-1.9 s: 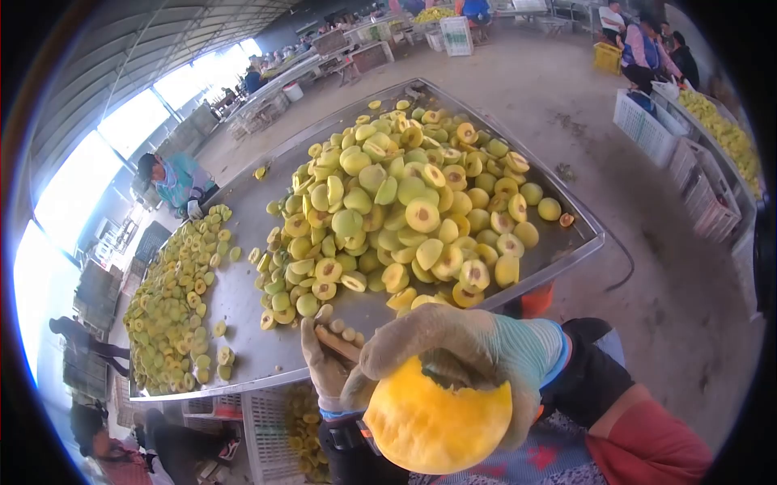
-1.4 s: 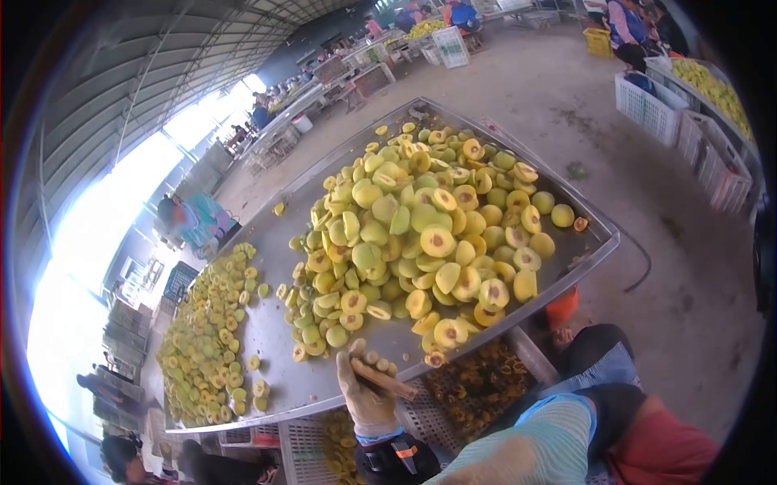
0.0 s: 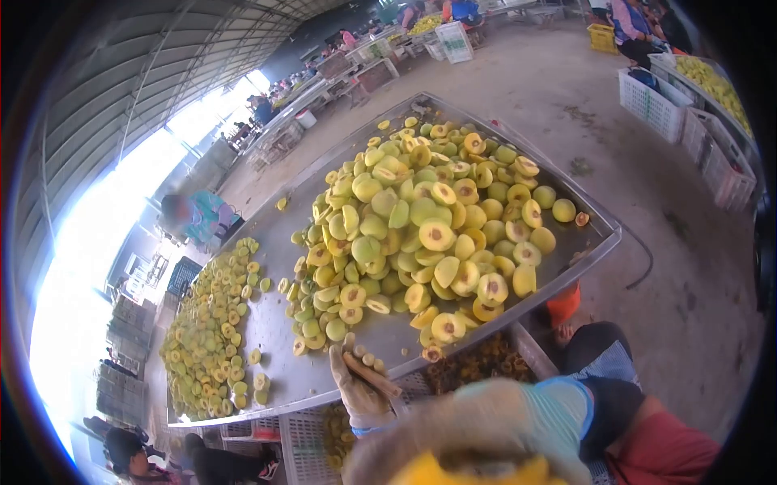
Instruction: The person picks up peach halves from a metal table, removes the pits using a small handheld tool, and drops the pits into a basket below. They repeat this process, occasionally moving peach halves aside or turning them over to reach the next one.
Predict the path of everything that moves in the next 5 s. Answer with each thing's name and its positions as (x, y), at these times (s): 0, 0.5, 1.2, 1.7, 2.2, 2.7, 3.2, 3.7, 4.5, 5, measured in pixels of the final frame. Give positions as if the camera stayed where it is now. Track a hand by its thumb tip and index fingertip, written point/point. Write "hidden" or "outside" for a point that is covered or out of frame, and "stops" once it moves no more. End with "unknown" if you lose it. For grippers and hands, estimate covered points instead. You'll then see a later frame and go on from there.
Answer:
bitten yellow peeled peach: (467, 473) (398, 376) (407, 385) (422, 407) (412, 430) (463, 482) hidden hidden (546, 221) (562, 239)
wooden-handled pitting tool: (370, 375) (355, 371) (350, 365) (353, 370) (358, 378) stops
right hand: outside/(336, 439) (455, 356)/(361, 338) (473, 347)/(353, 348) (422, 431)/(356, 334) outside/(360, 373) outside/(362, 444) outside outside (547, 243)/(539, 199) (560, 255)/(567, 219)

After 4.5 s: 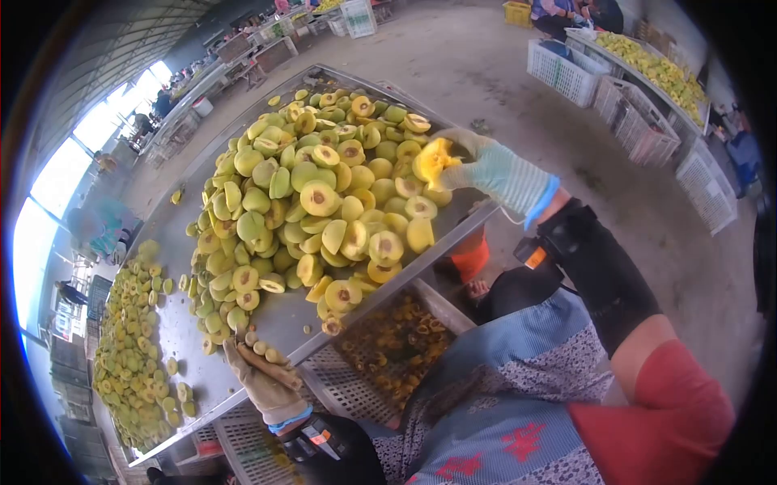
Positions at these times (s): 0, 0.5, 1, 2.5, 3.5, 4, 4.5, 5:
bitten yellow peeled peach: (435, 162) (460, 188) (457, 194) stops
wooden-handled pitting tool: (267, 366) (267, 366) (340, 353) (310, 324) (310, 338) (317, 341) (314, 350) (319, 356)
yellow-green peach half: hidden hidden hidden (282, 323) (285, 330) (294, 330) (307, 338) (310, 340)
left hand: (227, 344)/(240, 329) (224, 341)/(238, 329) (304, 326)/(314, 308) (251, 315)/(269, 296) (245, 325)/(274, 310) (250, 324)/(282, 314) (268, 310)/(311, 327) (271, 312)/(309, 330)
right hand: (438, 184)/(427, 143) (458, 204)/(464, 168) (357, 386)/(354, 354) (311, 334)/(314, 328) (300, 345)/(307, 345) (310, 351)/(314, 356) (310, 350)/(339, 379) (319, 353)/(347, 383)

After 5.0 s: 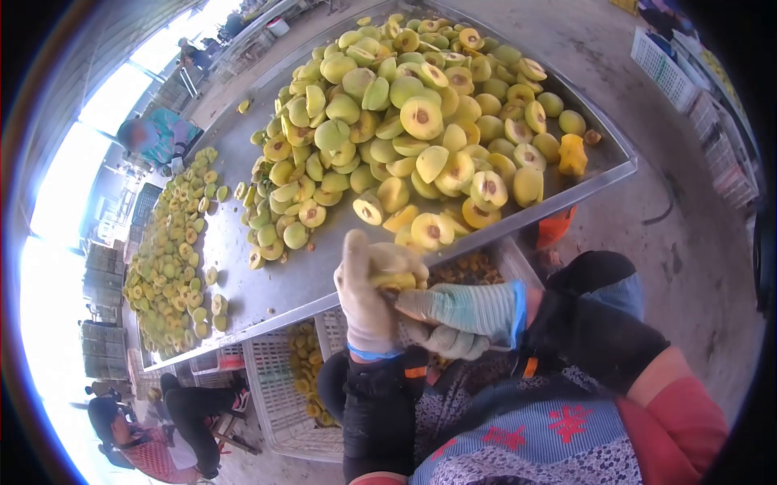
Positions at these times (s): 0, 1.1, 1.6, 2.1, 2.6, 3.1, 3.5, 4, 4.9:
wooden-handled pitting tool: (398, 301) (426, 278) (412, 259) (406, 264) (401, 265) (404, 266) (401, 272) stops
yellow-green peach half: (367, 211) (365, 201) (386, 252) (388, 254) (400, 255) (404, 257) stops
left hand: (352, 238)/(394, 267) (378, 202)/(362, 193) (351, 238)/(371, 226) (347, 233)/(373, 227) (362, 231)/(387, 228) (362, 237)/(387, 232) (382, 240)/(402, 237) stops
right hand: (399, 296)/(423, 338) (424, 286)/(439, 285) (405, 263)/(408, 264) (401, 271)/(398, 277) (402, 275)/(393, 290) (405, 279)/(396, 287) (403, 278)/(392, 306) stops

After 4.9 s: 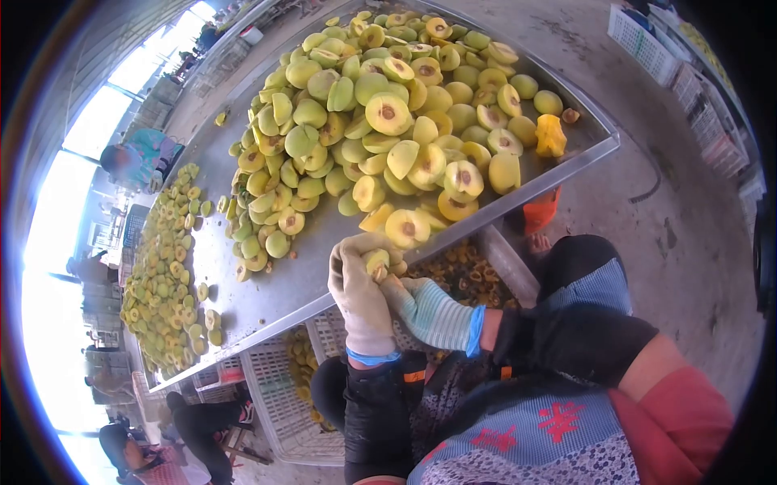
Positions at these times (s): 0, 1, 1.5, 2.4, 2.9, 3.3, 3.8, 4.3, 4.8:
wooden-handled pitting tool: (381, 275) (397, 308) (379, 257) (361, 263) (369, 269) (367, 258) (363, 266) (366, 275) (368, 271)
yellow-green peach half: (376, 263) (300, 292) hidden hidden hidden hidden hidden hidden hidden
yellow-green peach half: (277, 244) (277, 244) (276, 244) (337, 256) (350, 264) (352, 250) (348, 261) (350, 274) (352, 261)
left hand: (348, 242)/(375, 244) (266, 275)/(283, 273) (266, 241)/(250, 242) (316, 241)/(324, 226) (302, 254)/(331, 232) (307, 241)/(333, 218) (312, 248)/(306, 229) (311, 252)/(322, 233) (342, 245)/(333, 224)
right hand: (380, 284)/(375, 307) (401, 320)/(414, 338) (373, 265)/(375, 287) (357, 273)/(361, 271) (359, 275)/(356, 287) (364, 259)/(356, 282) (359, 278)/(374, 278) (364, 284)/(371, 293) (362, 271)/(364, 295)

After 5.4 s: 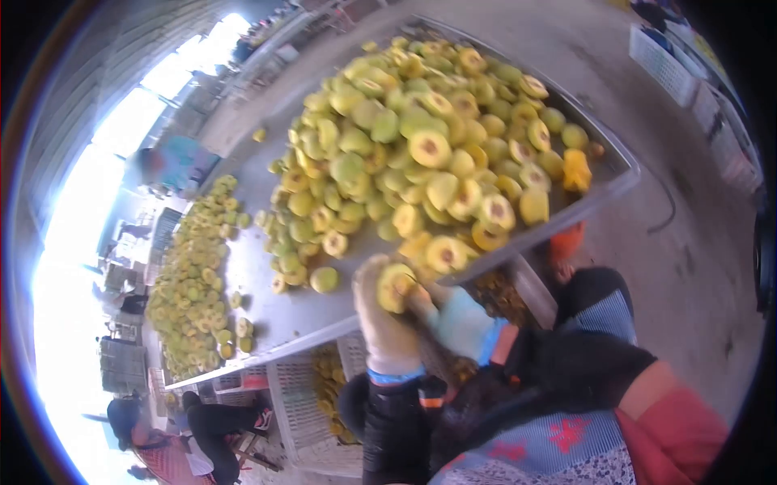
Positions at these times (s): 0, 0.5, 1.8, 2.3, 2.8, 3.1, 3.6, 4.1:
left hand: (371, 269)/(387, 262) (373, 272)/(384, 268) (353, 276)/(330, 262) (354, 265)/(356, 244) (374, 273)/(384, 252) (388, 273)/(395, 252) (377, 269)/(391, 254) (360, 272)/(397, 256)
right hand: (413, 295)/(410, 285) (409, 306)/(405, 310) (408, 301)/(415, 301) (405, 331)/(396, 319) (403, 332)/(405, 330) (420, 319)/(403, 299) (409, 297)/(406, 281) (412, 308)/(403, 322)

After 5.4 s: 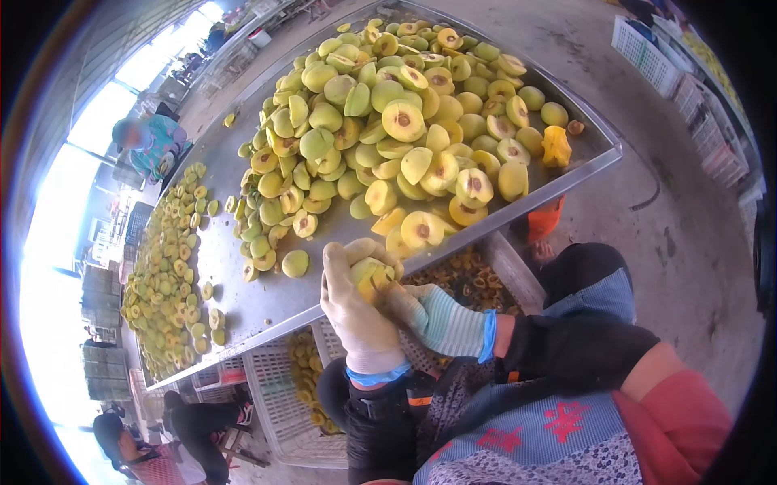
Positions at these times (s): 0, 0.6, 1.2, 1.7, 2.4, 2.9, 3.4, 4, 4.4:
wooden-handled pitting tool: (388, 290) (390, 279) (389, 282) (393, 295) (397, 298) (392, 307) (389, 329) (402, 331) (385, 286)
yellow-green peach half: (373, 279) (381, 263) (383, 264) (392, 276) (402, 277) (399, 287) (289, 311) hidden hidden
left hand: (330, 246)/(372, 250) (341, 236)/(371, 241) (342, 237)/(382, 241) (358, 239)/(395, 261) (370, 233)/(402, 259) (365, 244)/(399, 265) (248, 295)/(269, 284) (284, 291)/(281, 264) (314, 254)/(293, 246)
right hand: (386, 292)/(382, 318) (386, 276)/(376, 311) (386, 273)/(401, 321) (396, 293)/(416, 339) (393, 298)/(417, 337) (391, 306)/(420, 340) (388, 313)/(411, 367) (395, 305)/(408, 356) (384, 291)/(395, 325)

